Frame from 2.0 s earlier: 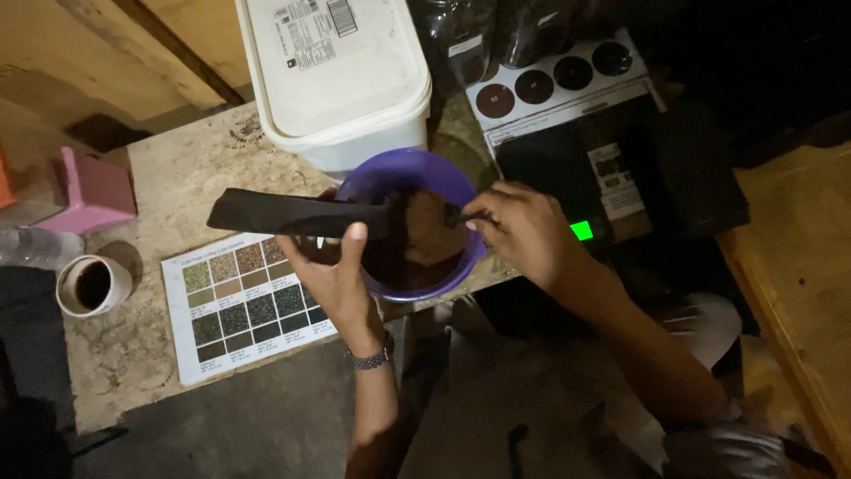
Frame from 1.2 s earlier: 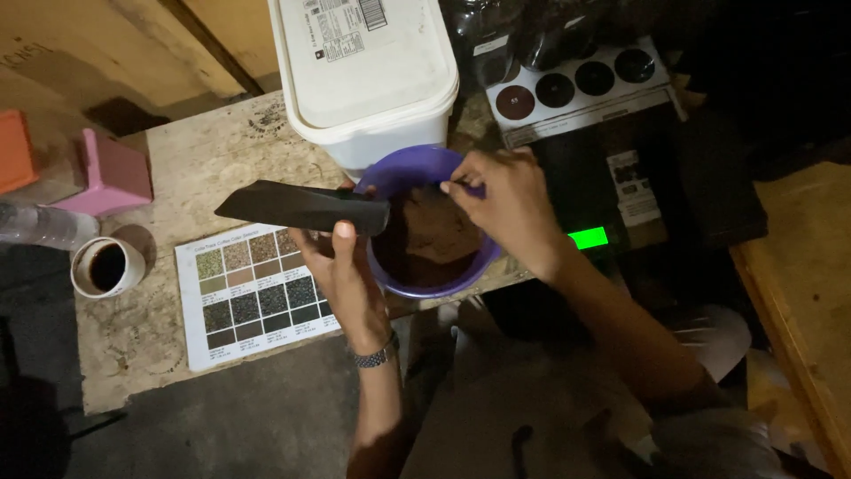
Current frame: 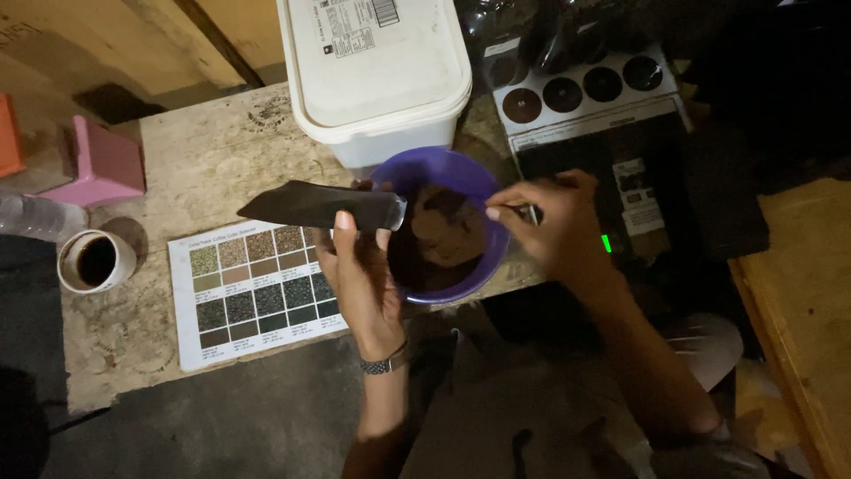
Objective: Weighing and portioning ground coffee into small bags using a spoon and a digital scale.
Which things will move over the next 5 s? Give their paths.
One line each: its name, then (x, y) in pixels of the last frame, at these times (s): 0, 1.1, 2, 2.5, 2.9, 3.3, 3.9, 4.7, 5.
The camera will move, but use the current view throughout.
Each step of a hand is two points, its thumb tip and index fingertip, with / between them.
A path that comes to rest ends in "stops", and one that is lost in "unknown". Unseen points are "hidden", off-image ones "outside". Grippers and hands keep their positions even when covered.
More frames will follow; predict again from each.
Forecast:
small black pouch: (324, 208) (364, 205) (322, 221) (320, 220) (329, 212) (355, 205) (368, 207) (316, 218) (317, 218)
metal spoon with black handle: (489, 209) (487, 204) (495, 204) (441, 243) (485, 214) (516, 205) (493, 197) (499, 204) (452, 240)
left hand: (340, 209)/(323, 202) (393, 202)/(360, 184) (328, 222)/(313, 211) (329, 224)/(315, 206) (348, 213)/(318, 195) (382, 202)/(342, 188) (392, 205)/(350, 192) (329, 222)/(298, 221) (332, 216)/(300, 212)
right hand: (482, 210)/(486, 205) (494, 202)/(502, 188) (512, 205)/(515, 196) (440, 235)/(433, 239) (489, 224)/(486, 216) (540, 201)/(545, 187) (491, 194)/(498, 185) (515, 205)/(515, 189) (461, 236)/(456, 236)

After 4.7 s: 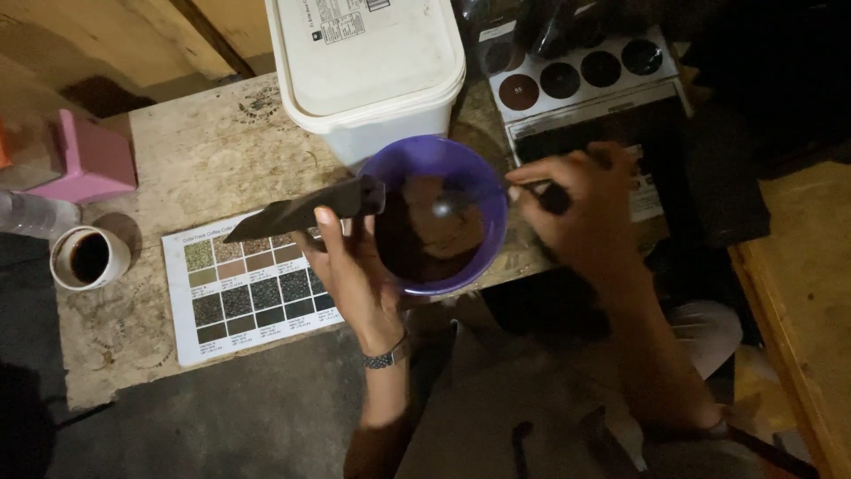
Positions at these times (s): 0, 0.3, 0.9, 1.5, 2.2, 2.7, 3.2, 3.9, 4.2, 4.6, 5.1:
small black pouch: (308, 212) (309, 212) (314, 207) (365, 194) (349, 204) (315, 209) (313, 207) (353, 202) (376, 203) (354, 214) (372, 215)
metal spoon with black handle: (495, 194) (449, 231) (482, 204) (515, 179) (469, 197) (473, 199) (446, 215) (505, 185) (459, 199) (471, 195) (498, 198)
left hand: (321, 216)/(290, 215) (323, 209)/(292, 206) (334, 208)/(298, 200) (394, 191)/(343, 179) (366, 198)/(324, 202) (335, 211)/(304, 214) (333, 205)/(298, 205) (388, 190)/(324, 199) (405, 193)/(346, 198) (359, 214)/(333, 200) (338, 227)/(374, 185)
right hand: (511, 195)/(510, 179) (457, 228)/(452, 228) (488, 214)/(485, 203) (540, 172)/(547, 160) (481, 202)/(481, 191) (488, 201)/(479, 199) (456, 217)/(451, 215) (530, 194)/(532, 182) (475, 210)/(470, 205) (492, 206)/(484, 201) (515, 209)/(511, 203)

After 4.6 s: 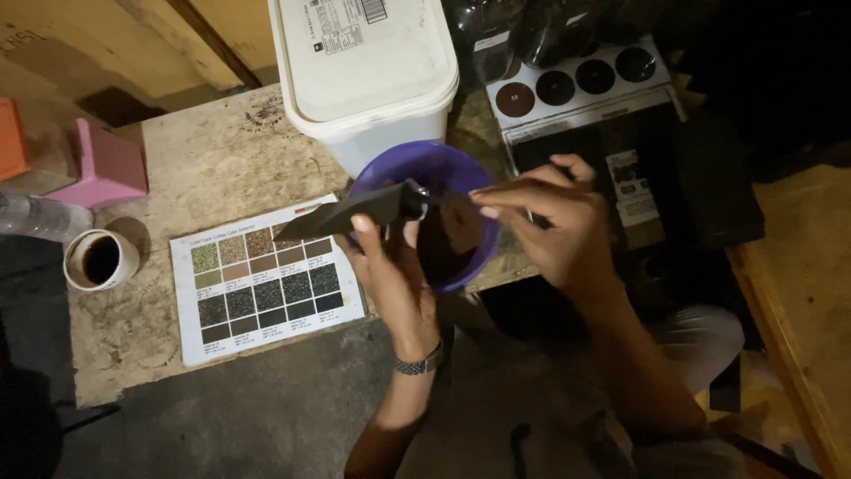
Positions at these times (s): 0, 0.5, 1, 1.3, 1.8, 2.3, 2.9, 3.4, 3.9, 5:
small black pouch: (352, 214) (364, 215) (423, 207) (430, 185) (424, 192) (471, 155) (592, 148) (580, 154) (584, 150) (568, 159)
metal spoon with black handle: (468, 198) (495, 201) hidden hidden hidden (488, 225) stops
left hand: (356, 213)/(334, 201) (335, 224)/(372, 187) (371, 209)/(451, 204) (391, 222)/(319, 202) (437, 226)/(327, 195) (426, 214)/(357, 166) (459, 214)/(417, 176) (472, 210)/(430, 177) (475, 209)/(431, 175) (479, 209)/(436, 173)
right hand: (484, 206)/(476, 200) (508, 210)/(504, 203) (478, 192)/(480, 186) (485, 166)/(484, 164) (476, 174)/(476, 173) (537, 143)/(541, 140) (664, 133)/(671, 123) (662, 134)/(663, 131) (687, 134)/(687, 119) (688, 182)/(803, 134)

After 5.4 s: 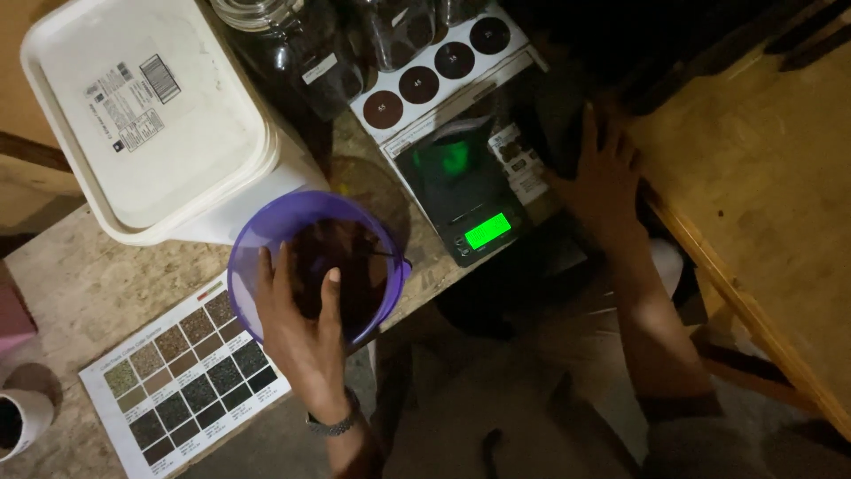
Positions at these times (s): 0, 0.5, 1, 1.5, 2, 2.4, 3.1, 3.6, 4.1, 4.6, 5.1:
small black pouch: (449, 154) (449, 154) (449, 154) (449, 154) (449, 154) (449, 154) (442, 152) (333, 221) (210, 273) (188, 303) (191, 303)
metal spoon with black handle: (384, 255) (384, 255) (384, 255) (384, 255) (384, 255) (384, 255) (384, 255) (373, 252) (362, 248) (355, 240) (335, 266)
left hand: (333, 270)/(283, 245) (331, 272)/(283, 247) (329, 271)/(281, 249) (326, 269)/(280, 247) (336, 272)/(284, 250) (328, 275)/(282, 249) (306, 291)/(278, 265) (221, 288)/(359, 224) (128, 351)/(173, 263) (129, 361)/(149, 302) (130, 360)/(150, 305)
right hand: (540, 172)/(590, 105) (538, 164)/(592, 103) (543, 168)/(591, 98) (530, 165)/(582, 105) (532, 165)/(588, 106) (537, 176)/(601, 90) (484, 132)/(486, 119) (359, 215)/(355, 218) (339, 259)/(335, 240) (345, 259)/(353, 249) (317, 269)/(334, 263)

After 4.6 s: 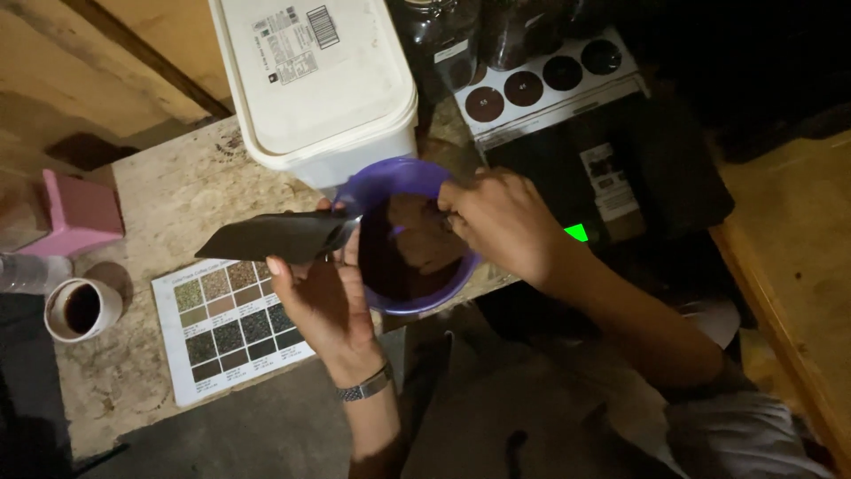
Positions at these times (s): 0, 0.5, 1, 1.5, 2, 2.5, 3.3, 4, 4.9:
small black pouch: (282, 237) (284, 238) (284, 242) (328, 227) (329, 234) (328, 237) (401, 195) (408, 194) (561, 150)
metal spoon with black handle: (444, 216) (420, 235) (444, 215) (467, 196) (452, 203) (468, 213) (464, 224) stops
left hand: (267, 262)/(286, 216) (267, 260)/(288, 219) (277, 255)/(291, 223) (342, 240)/(323, 209) (335, 247)/(337, 207) (300, 258)/(327, 216) (356, 232)/(330, 211) (411, 238)/(308, 202) (421, 229)/(356, 196)
right hand: (453, 224)/(460, 217) (421, 228)/(434, 228) (443, 222)/(444, 213) (473, 195)/(481, 188) (448, 198)/(455, 185) (468, 221)/(466, 204) (445, 171)/(444, 168) (457, 167)/(459, 162) (627, 129)/(629, 119)

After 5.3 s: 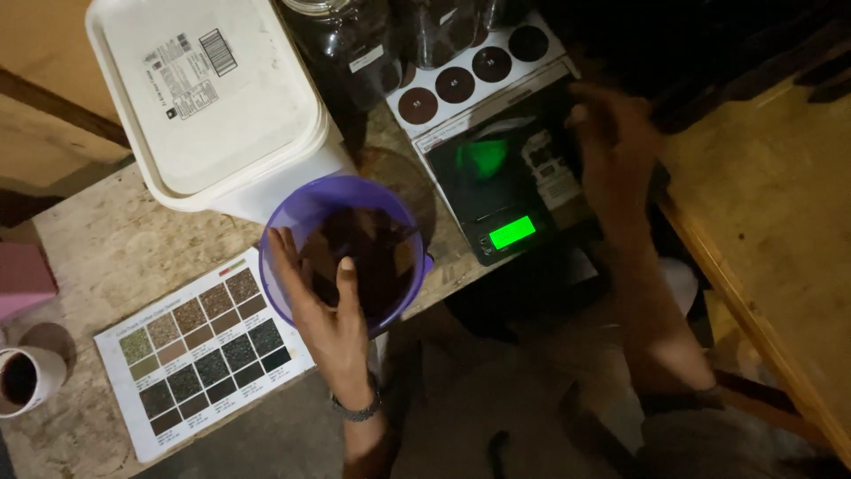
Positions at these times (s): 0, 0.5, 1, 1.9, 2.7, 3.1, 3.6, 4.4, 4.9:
small black pouch: (487, 152) (487, 152) (487, 152) (487, 152) (487, 152) (496, 152) (522, 194) (652, 203) (803, 196)
left hand: (342, 260)/(269, 233) (353, 255)/(281, 230) (364, 250)/(291, 227) (371, 250)/(309, 225) (374, 256)/(335, 223) (379, 254)/(348, 225) (530, 206)/(513, 183) (673, 209)/(670, 196) (816, 195)/(801, 194)
right hand: (579, 112)/(574, 88) (562, 165)/(610, 138) (567, 165)/(609, 141) (564, 167)/(614, 140) (525, 149)/(524, 114) (511, 142)/(517, 136) (543, 178)/(546, 168) (680, 209)/(683, 193) (801, 221)/outside

